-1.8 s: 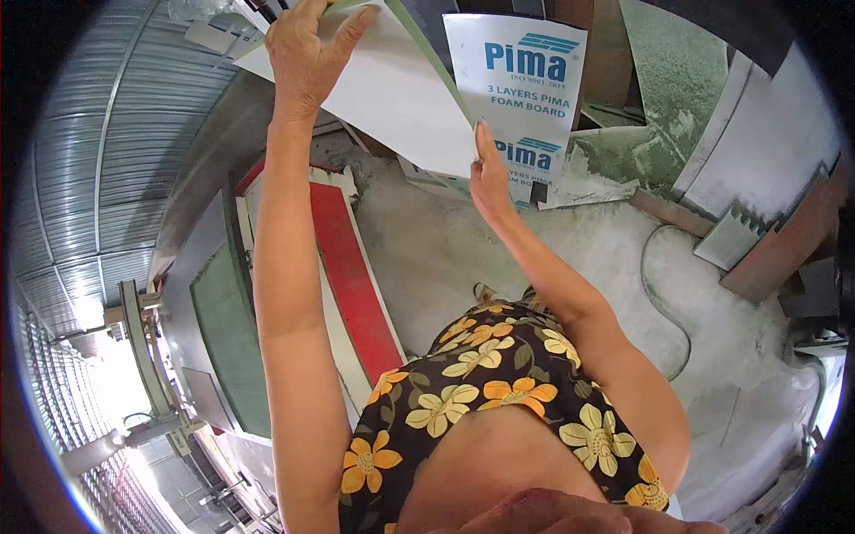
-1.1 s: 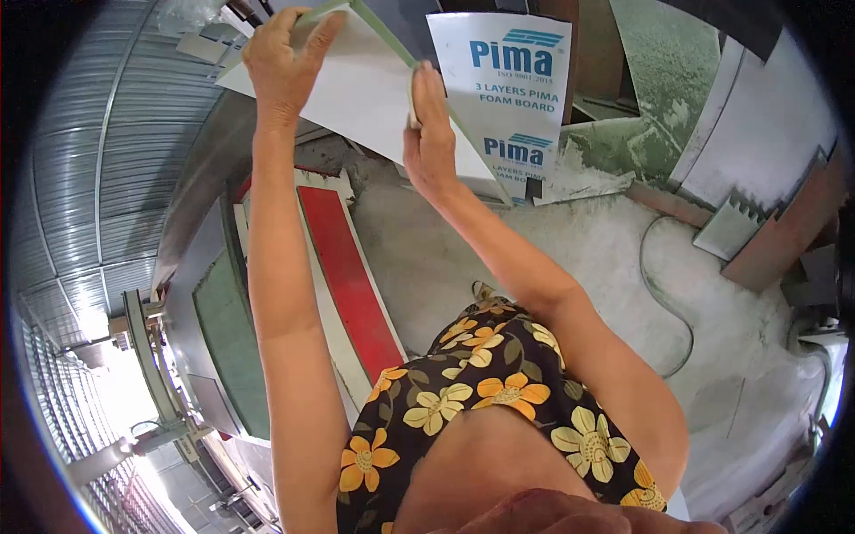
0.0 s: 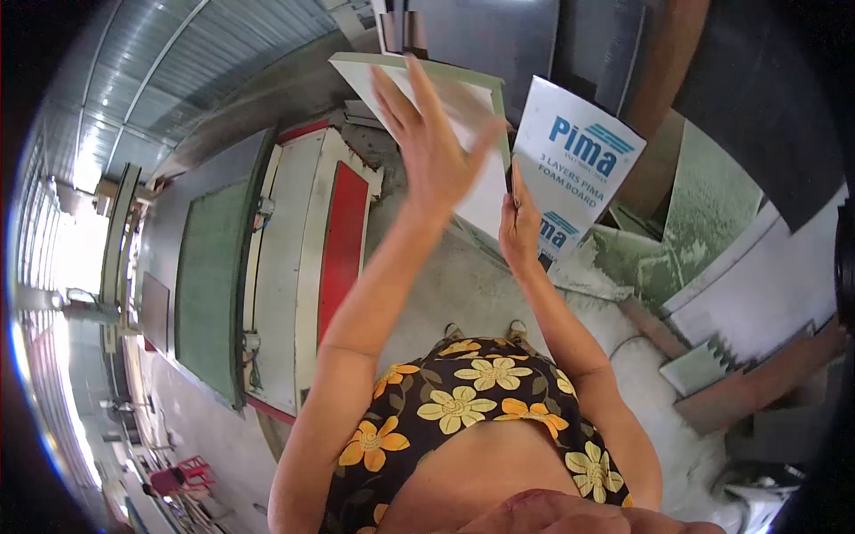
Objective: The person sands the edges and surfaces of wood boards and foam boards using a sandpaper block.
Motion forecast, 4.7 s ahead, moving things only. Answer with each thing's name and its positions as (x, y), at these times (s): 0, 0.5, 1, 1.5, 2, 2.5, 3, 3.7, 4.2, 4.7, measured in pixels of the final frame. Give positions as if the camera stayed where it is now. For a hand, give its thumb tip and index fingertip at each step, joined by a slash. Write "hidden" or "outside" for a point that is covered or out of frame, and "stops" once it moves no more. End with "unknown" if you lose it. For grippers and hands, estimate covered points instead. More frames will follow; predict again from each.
white board with green edges and rectangular cutout: (470, 167) (408, 159) (366, 267) (318, 245) (319, 254) (329, 258) (316, 273) (304, 291) (282, 317) (277, 344)
sandpaper block: (509, 180) (455, 212) (273, 226) (263, 180) (257, 147) (265, 139) (259, 131) (347, 213) (334, 265) (304, 296)
left hand: (506, 129)/(419, 66) (415, 146)/(359, 110) (337, 201)/(323, 193) (287, 240)/(287, 233) (287, 254)/(286, 247) (295, 252)/(291, 244) (275, 257)/(276, 249) (248, 323)/(237, 308) (240, 366)/(221, 350) (236, 399)/(222, 385)
right hand: (512, 198)/(516, 162) (462, 224)/(447, 193) (319, 229)/(254, 238) (291, 161)/(253, 175) (284, 142)/(254, 149) (291, 133)/(260, 143) (278, 131)/(252, 133) (352, 220)/(338, 210) (347, 274)/(326, 259) (321, 302)/(293, 288)

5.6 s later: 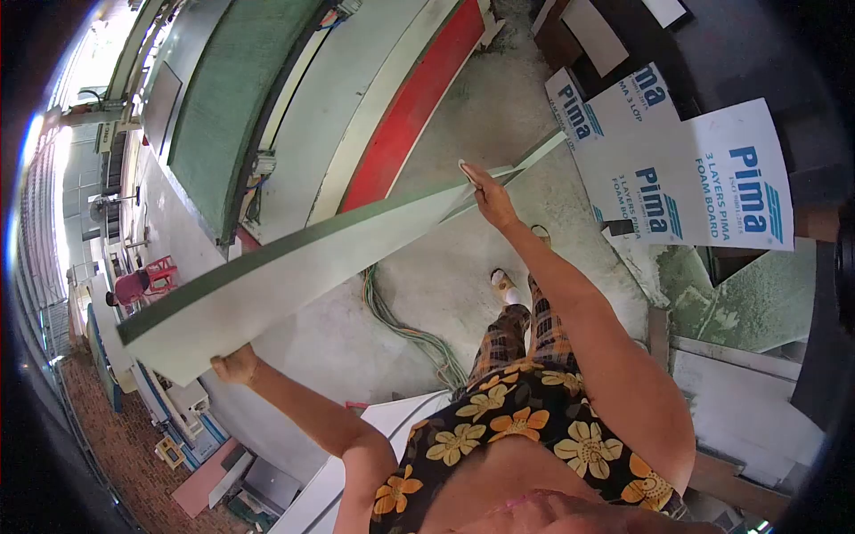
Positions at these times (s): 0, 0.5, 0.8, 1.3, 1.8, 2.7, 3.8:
white board with green edges and rectangular cutout: (354, 244) (376, 217) (377, 226) (317, 217) (264, 271) (347, 290) (318, 368)
sandpaper block: (468, 171) (493, 156) (501, 158) (455, 146) (203, 177) (318, 108) (366, 396)
left hand: (214, 361)/(199, 331) (189, 367)/(176, 343) (188, 374)/(179, 346) (218, 341)/(203, 316) (228, 317)/(212, 289) (192, 253)/(159, 225) (170, 309)/(157, 261)
right hand: (479, 191)/(465, 164) (502, 169)/(492, 148) (508, 168)/(497, 151) (466, 160)/(449, 136) (231, 191)/(182, 162) (220, 143)/(260, 58) (382, 392)/(328, 399)

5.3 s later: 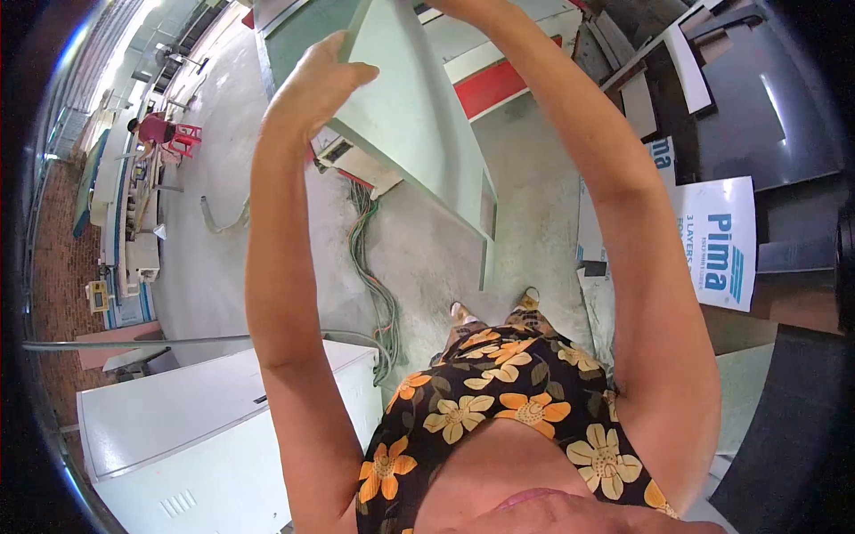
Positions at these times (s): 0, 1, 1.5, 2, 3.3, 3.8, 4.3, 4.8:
white board with green edges and rectangular cutout: (421, 127) (380, 193) (364, 252) (361, 245) (380, 259) (392, 262) (406, 266) (422, 257)
sandpaper block: (425, 9) (491, 170) (504, 213) (488, 208) (505, 232) (495, 240) (506, 239) (535, 224)
left hand: (374, 70)/(365, 45) (248, 253)/(225, 196) (186, 348)/(174, 307) (172, 344)/(163, 305) (205, 302)/(193, 297) (223, 299)/(196, 284) (185, 286)/(185, 295) (183, 272)/(192, 288)
right hand: outside (494, 176)/(478, 158) (509, 218)/(498, 205) (494, 218)/(484, 200) (494, 246)/(503, 233) (484, 252)/(493, 239) (514, 247)/(504, 220) (539, 237)/(531, 214)

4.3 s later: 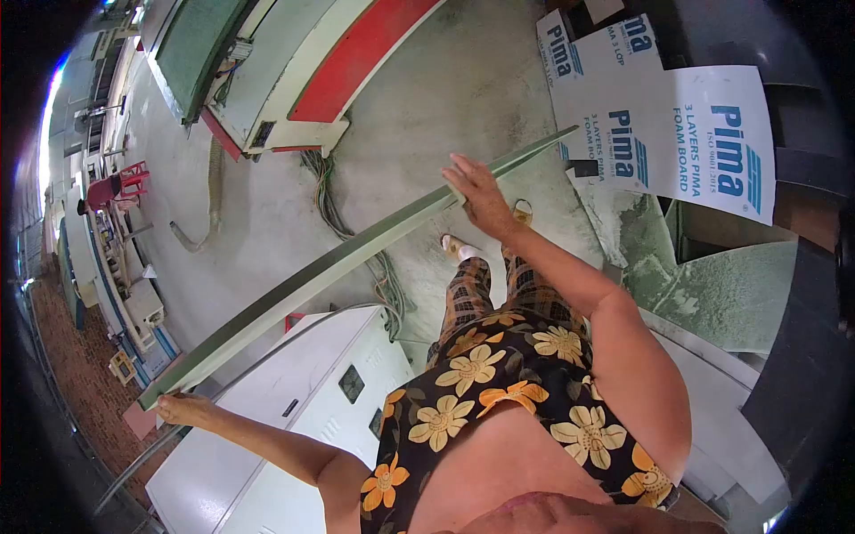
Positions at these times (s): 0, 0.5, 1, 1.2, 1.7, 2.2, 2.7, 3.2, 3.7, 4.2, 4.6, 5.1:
white board with green edges and rectangular cutout: (354, 254) (367, 237) (370, 232) (370, 236) (374, 228) (321, 261) (273, 251) (325, 199) (349, 86) (364, 22) outside outside
sandpaper block: (457, 190) (493, 153) (519, 136) (499, 144) (511, 153) (481, 134) (467, 16) (314, 107) (349, 120) (382, 113) (381, 98) (412, 110)
left hand: (157, 396)/(165, 390) (146, 397)/(164, 390) (145, 400)/(155, 394) (143, 400)/(154, 395) (144, 401)/(151, 395) (174, 422)/(179, 416) (223, 360)/(222, 364) (314, 282)/(321, 279) (286, 179)/(274, 146) outside outside (277, 62)/(349, 51)
right hand: (472, 194)/(446, 169) (503, 167)/(486, 143) (524, 146)/(511, 126) (506, 153)/(495, 133) (524, 139)/(508, 136) (493, 116)/(475, 117) outside (303, 99)/(316, 96) (326, 130)/(337, 99) (351, 127)/(377, 87) (357, 112)/(369, 86) (396, 115)/(405, 89)

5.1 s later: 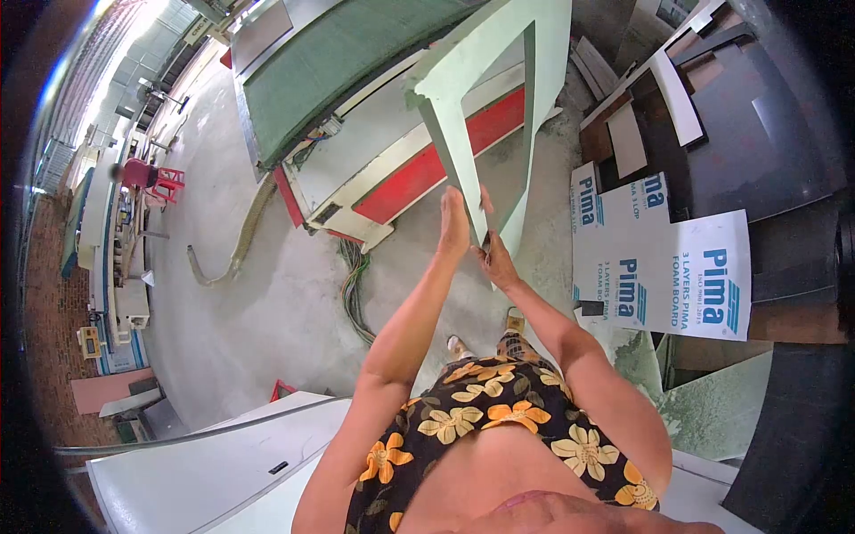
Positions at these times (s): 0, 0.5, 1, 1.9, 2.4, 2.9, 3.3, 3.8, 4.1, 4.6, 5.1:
white board with green edges and rectangular cutout: (529, 133) (513, 134) (470, 181) (507, 161) (514, 147) (517, 151) (511, 165) (501, 159) (500, 155) (510, 146) (515, 161)
sandpaper block: (486, 246) (484, 232) (386, 92) (545, 0) outside (641, 0) (466, 25) (476, 12) outside outside (430, 34)
left hand: (441, 188)/(480, 197) (404, 130)/(445, 135) (382, 157)/(422, 167) (367, 186)/(413, 186) (372, 177)/(417, 178) (376, 170)/(417, 184) (381, 162)/(420, 175) (382, 159)/(419, 171) (375, 164)/(417, 172) (372, 158)/(413, 168) (392, 138)/(425, 156)
right hand: (473, 247)/(484, 227) (489, 235)/(492, 219) (428, 100)/(358, 69) (568, 8)/outside outside (658, 9)/outside (494, 50)/(452, 21) (514, 28)/(478, 7) (576, 1)/outside outside (456, 46)/(423, 30)

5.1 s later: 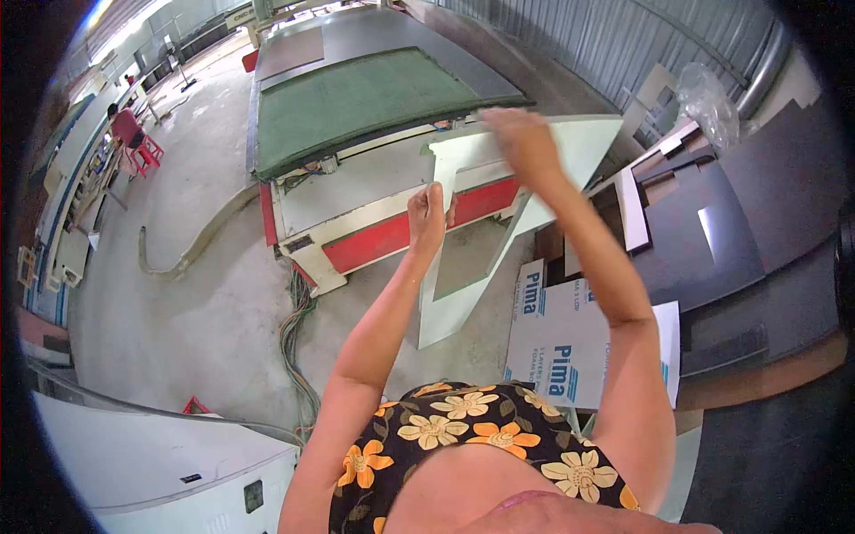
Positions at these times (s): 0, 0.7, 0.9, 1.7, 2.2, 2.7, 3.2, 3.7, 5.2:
white board with green edges and rectangular cutout: (517, 224) (492, 230) (491, 226) (500, 202) (492, 205) (489, 212) (494, 211) (502, 205) (526, 210)
sandpaper block: (492, 117) (495, 176) (497, 191) (477, 269) (443, 298) (460, 276) (430, 306) (436, 203) (491, 270)
left hand: (434, 182)/(449, 205) (407, 192)/(428, 213) (410, 190)/(433, 209) (415, 186)/(438, 208) (397, 199)/(419, 219) (398, 208)/(419, 226) (391, 210)/(419, 225) (412, 217)/(414, 212) (407, 219)/(407, 232)
right hand: (506, 132)/(488, 113) (500, 195)/(485, 169) (507, 204)/(491, 180) (476, 270)/(473, 264) (445, 304)/(439, 296) (455, 287)/(449, 275) (433, 312)/(428, 303) (435, 214)/(423, 193) (491, 281)/(489, 274)

